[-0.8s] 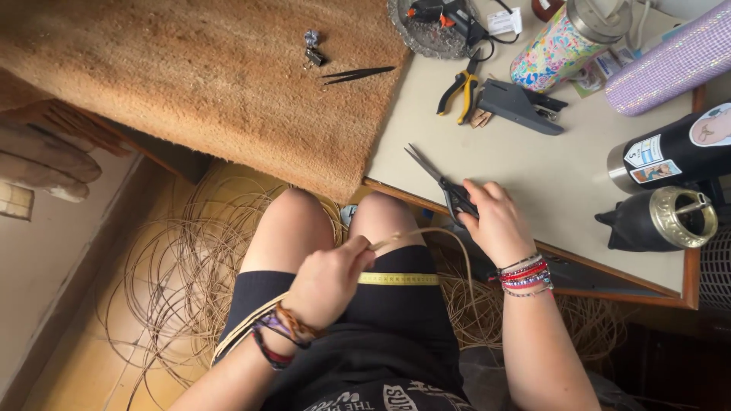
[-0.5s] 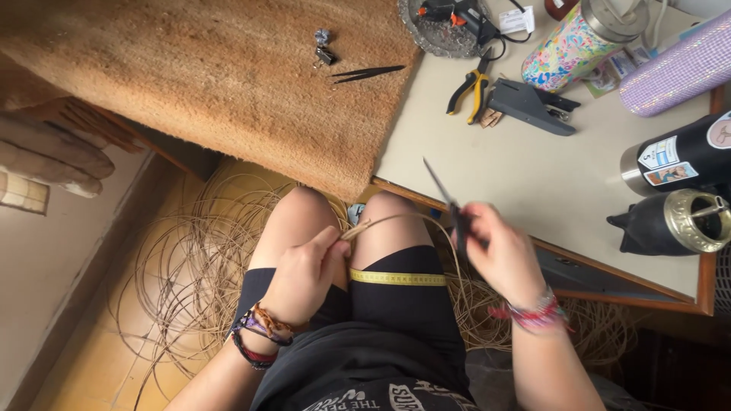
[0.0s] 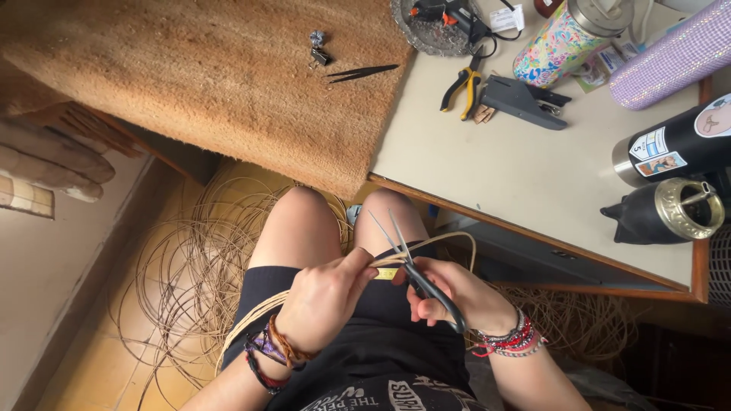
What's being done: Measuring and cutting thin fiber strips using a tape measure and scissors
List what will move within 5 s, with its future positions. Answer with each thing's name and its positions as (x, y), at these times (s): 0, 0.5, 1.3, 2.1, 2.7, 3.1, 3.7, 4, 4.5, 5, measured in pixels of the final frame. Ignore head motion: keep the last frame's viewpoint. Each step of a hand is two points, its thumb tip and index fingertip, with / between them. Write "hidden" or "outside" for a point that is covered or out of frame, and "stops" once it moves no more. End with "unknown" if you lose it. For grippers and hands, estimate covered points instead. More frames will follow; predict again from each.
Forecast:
black-handled scissors: (411, 269) (419, 275) (460, 166) stops
yellow tape measure: (386, 274) (386, 274) (386, 274) (379, 275) (361, 292) (348, 309) (328, 304) (334, 298) (318, 281) (255, 277)
bundle of cut fiber strips: (268, 306) (386, 259) (409, 241) hidden hidden hidden hidden hidden hidden hidden
long tan fiber strip: (455, 235) (436, 258) (441, 252) (386, 284) (371, 286) (365, 297) (353, 289) (356, 285) (329, 271) (243, 318)
left hand: (373, 271)/(361, 272) (379, 268)/(369, 298) (401, 251)/(430, 244) (376, 283)/(373, 268) (343, 281)/(346, 282) (344, 306)/(354, 304) (351, 297)/(347, 293) (343, 284)/(339, 287) (232, 237)/(228, 246) (365, 307)/(350, 301)
right hand: (423, 310)/(396, 286) (434, 312)/(421, 313) (457, 208)/(448, 188) (399, 292)/(397, 290) (411, 296)/(408, 303) (409, 305)/(401, 315) (378, 304)/(374, 314) (386, 301)/(378, 297) (435, 307)/(430, 319) (370, 302)/(368, 310)

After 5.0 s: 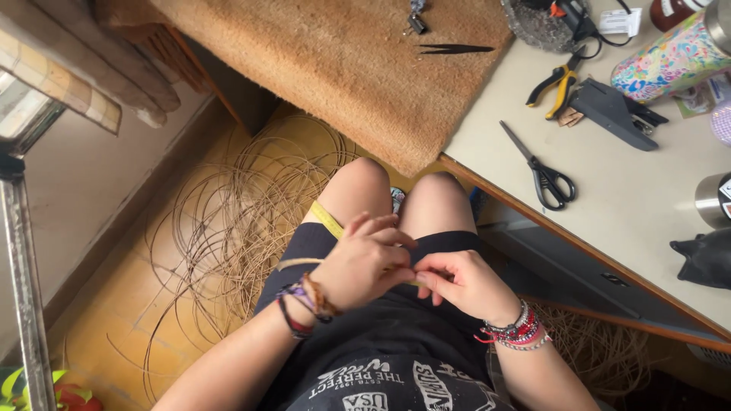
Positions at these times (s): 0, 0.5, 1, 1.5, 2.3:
yellow tape measure: (331, 224) (398, 277) (440, 303) (425, 284) (463, 303)
long tan fiber strip: (299, 263) (399, 272) (311, 277) (426, 280) (464, 297)
left hand: (417, 280)/(401, 271) (299, 251)/(286, 248) (437, 304)/(426, 298) (340, 262)/(340, 259) (443, 295)/(434, 293)
right hand: (417, 277)/(413, 284) (505, 301)/(498, 310) (453, 302)/(446, 306) (518, 315)/(508, 317) (508, 315)/(498, 307)

